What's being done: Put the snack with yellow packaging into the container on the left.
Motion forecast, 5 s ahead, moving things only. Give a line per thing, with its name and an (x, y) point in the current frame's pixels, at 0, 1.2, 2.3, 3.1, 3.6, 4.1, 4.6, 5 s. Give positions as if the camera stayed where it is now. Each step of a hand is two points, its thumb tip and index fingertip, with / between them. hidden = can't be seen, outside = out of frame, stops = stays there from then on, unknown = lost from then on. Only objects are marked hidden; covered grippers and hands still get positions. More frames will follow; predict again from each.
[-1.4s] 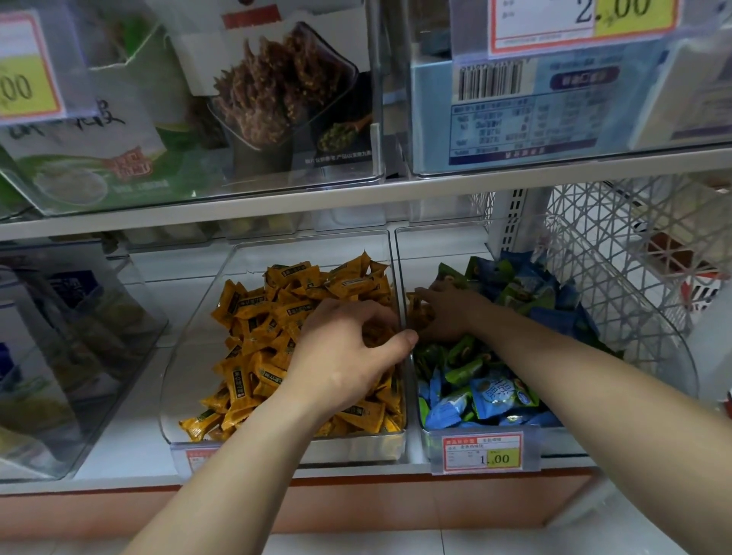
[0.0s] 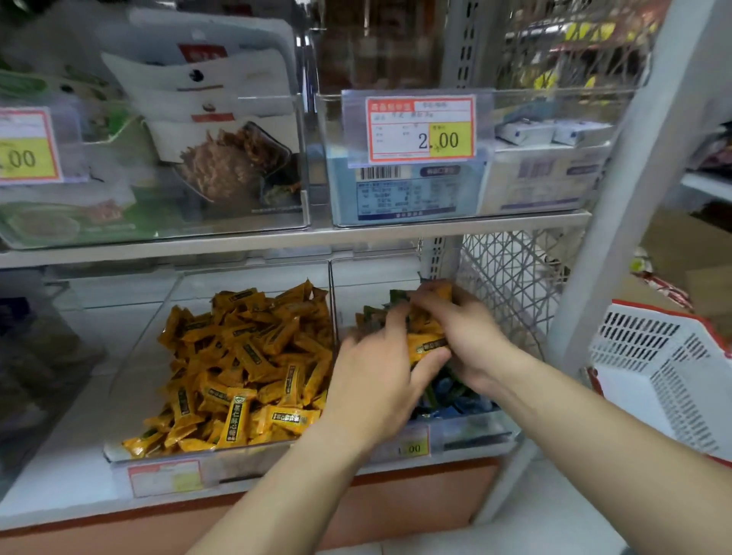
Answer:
handful of yellow snack packets: (427, 324) (398, 322) (257, 308) hidden hidden hidden hidden hidden
yellow snack packet: hidden hidden hidden (358, 322) (373, 317) (389, 313) (293, 299) (267, 321)
left hand: (447, 343)/(412, 300) (399, 323)/(388, 283) (237, 314)/(219, 287) (351, 345)/(338, 306) (352, 346)/(340, 303) (372, 331)/(351, 284) (297, 308)/(289, 295) (356, 349)/(344, 320)
right hand: (411, 295)/(413, 291) (384, 295)/(390, 302) (283, 301)/(287, 288) (360, 317)/(353, 299) (355, 329)/(354, 324) (396, 334)/(395, 311) (429, 303)/(422, 299) (360, 342)/(367, 327)

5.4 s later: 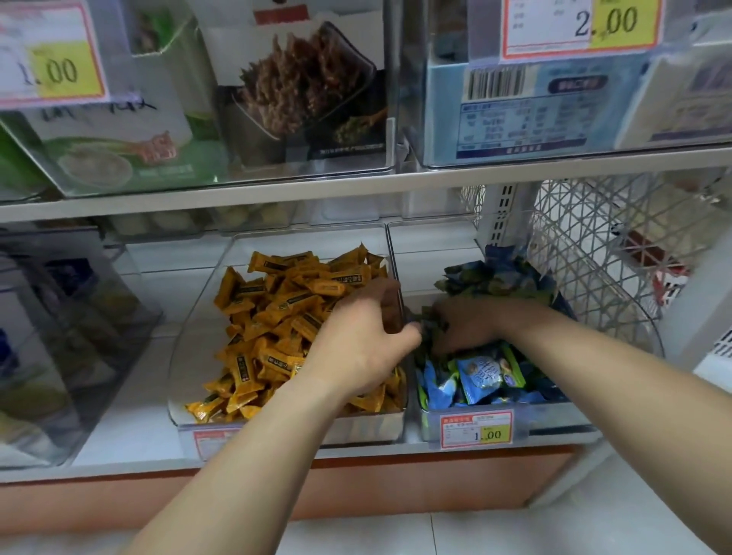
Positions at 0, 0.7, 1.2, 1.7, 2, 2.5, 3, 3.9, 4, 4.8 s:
yellow snack packet: hidden hidden (466, 325) (437, 283) (362, 272) hidden hidden hidden hidden hidden
bunch of blue and green snack packets: (486, 338) (501, 335) (499, 345) (499, 345) (499, 345) (518, 303) (502, 299) (527, 297) (530, 319) (556, 343)
left hand: (421, 323)/(405, 283) (422, 320)/(404, 284) (422, 321)/(401, 281) (450, 292)/(433, 249) (367, 286)/(360, 258) (514, 296)/(488, 274) (504, 264)/(459, 287) (484, 248)/(479, 249) (475, 254)/(464, 244) (498, 319)/(483, 317)
right hand: (428, 356)/(431, 327) (458, 272)/(464, 271) (454, 304)/(443, 292) (446, 287)/(450, 272) (506, 271)/(504, 254) (517, 323)/(534, 294) (490, 296)/(500, 277) (515, 239)/(499, 252) (517, 255)/(506, 260) (503, 309)/(486, 306)

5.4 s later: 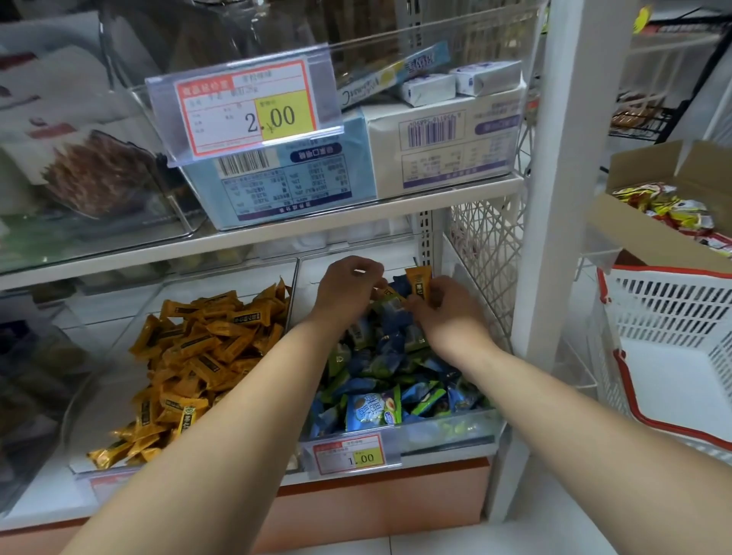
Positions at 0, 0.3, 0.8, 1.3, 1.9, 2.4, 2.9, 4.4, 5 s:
yellow snack packet: (419, 283) (428, 296) (415, 298) (415, 308) (362, 297) (252, 295) hidden hidden hidden
yellow snack packet: (383, 293) (403, 304) (395, 307) (386, 311) (343, 306) (242, 300) hidden hidden hidden
bunch of blue and green snack packets: (389, 360) (389, 360) (389, 360) (389, 360) (389, 360) (389, 360) (380, 351) (384, 338) (384, 318)
left hand: (383, 263)/(383, 270) (401, 293)/(386, 281) (378, 300)/(378, 291) (394, 310)/(382, 307) (354, 297)/(370, 300) (270, 305)/(253, 295) (316, 338)/(297, 326) (380, 333)/(352, 352) (356, 276)/(378, 289)
right hand: (408, 291)/(415, 299) (430, 306)/(424, 314) (413, 310)/(411, 302) (417, 320)/(420, 307) (360, 315)/(370, 301) (410, 303)/(406, 288) (362, 345)/(416, 308) (383, 294)/(414, 284) (377, 274)/(374, 289)

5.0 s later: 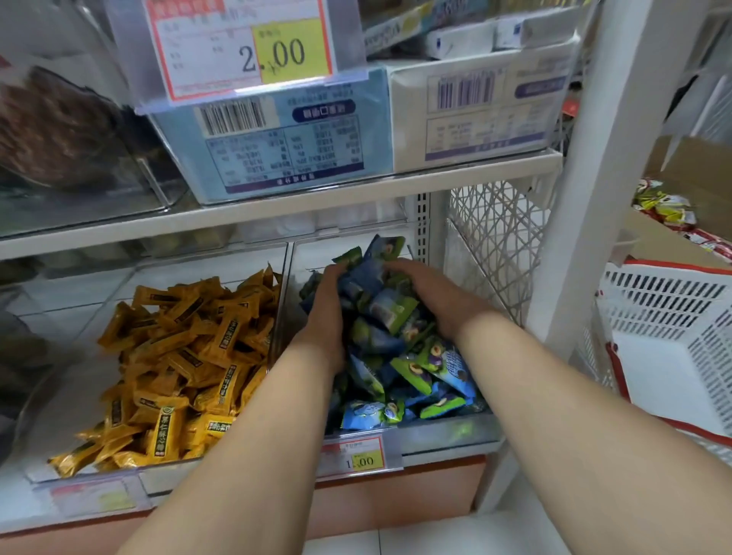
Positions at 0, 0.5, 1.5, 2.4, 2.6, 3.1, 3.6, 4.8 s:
yellow snack packet: hidden hidden (425, 299) (410, 261) (343, 291) hidden hidden hidden
bunch of blue and green snack packets: (383, 309) (384, 355) (384, 355) (384, 355) (384, 355) (384, 355) (372, 331) (393, 334)
left hand: (353, 263)/(376, 277) (366, 252)/(367, 278) (406, 308)/(391, 309) (424, 272)/(400, 284) (360, 296)/(343, 315) (306, 368)/(300, 334) (496, 400)/(482, 356) (419, 379)/(366, 331)
right hand: (375, 262)/(371, 278) (396, 259)/(394, 265) (402, 391)/(413, 354) (402, 388)/(412, 363) (402, 387)/(407, 360) (555, 395)/(581, 383) (493, 378)/(537, 344) (500, 377)/(529, 362)

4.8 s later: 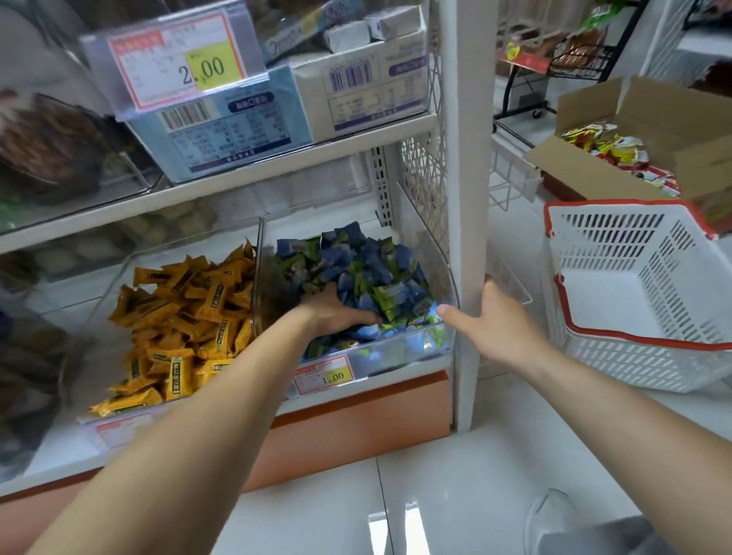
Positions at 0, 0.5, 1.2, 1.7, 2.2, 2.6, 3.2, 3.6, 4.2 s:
yellow snack packet: hidden hidden hidden (380, 360) (352, 322) (282, 305) hidden hidden hidden
yellow snack packet: hidden hidden (315, 276) (315, 276) (315, 276) (316, 278) (318, 281) (319, 282) (213, 273)
bunch of blue and green snack packets: (360, 286) (371, 284) (338, 291) stops
left hand: (381, 316)/(337, 286) (362, 246)/(370, 262) (354, 382)/(344, 352) (331, 381)/(333, 337) (332, 351)/(323, 303) (289, 305)/(284, 285) (249, 305)/(239, 286) (238, 310)/(231, 286) (148, 316)/(147, 306)
right hand: (437, 302)/(467, 290) (438, 307)/(468, 300) (363, 372)/(349, 349) (387, 379)/(373, 359) (361, 325)/(340, 317) (291, 290)/(298, 295) (310, 287)/(307, 276) (314, 303)/(328, 286) (207, 264)/(196, 252)

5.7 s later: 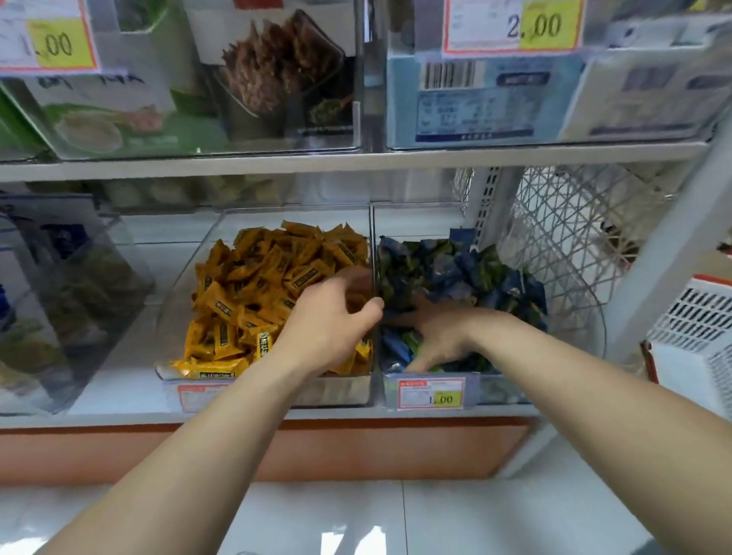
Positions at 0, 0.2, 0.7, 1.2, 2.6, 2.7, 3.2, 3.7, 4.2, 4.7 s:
bunch of blue and green snack packets: (457, 292) (462, 293) (457, 311) (458, 298) (458, 298) (458, 298) (449, 312) (450, 303) (449, 300) (450, 310)
right hand: (395, 382)/(376, 317) (390, 378)/(373, 326) (407, 279)/(410, 255) (407, 408)/(393, 369) (436, 421)/(414, 393) (418, 409)/(397, 389) (412, 326)/(410, 274) (390, 342)/(403, 311) (400, 343)/(405, 327) (440, 264)/(442, 250)

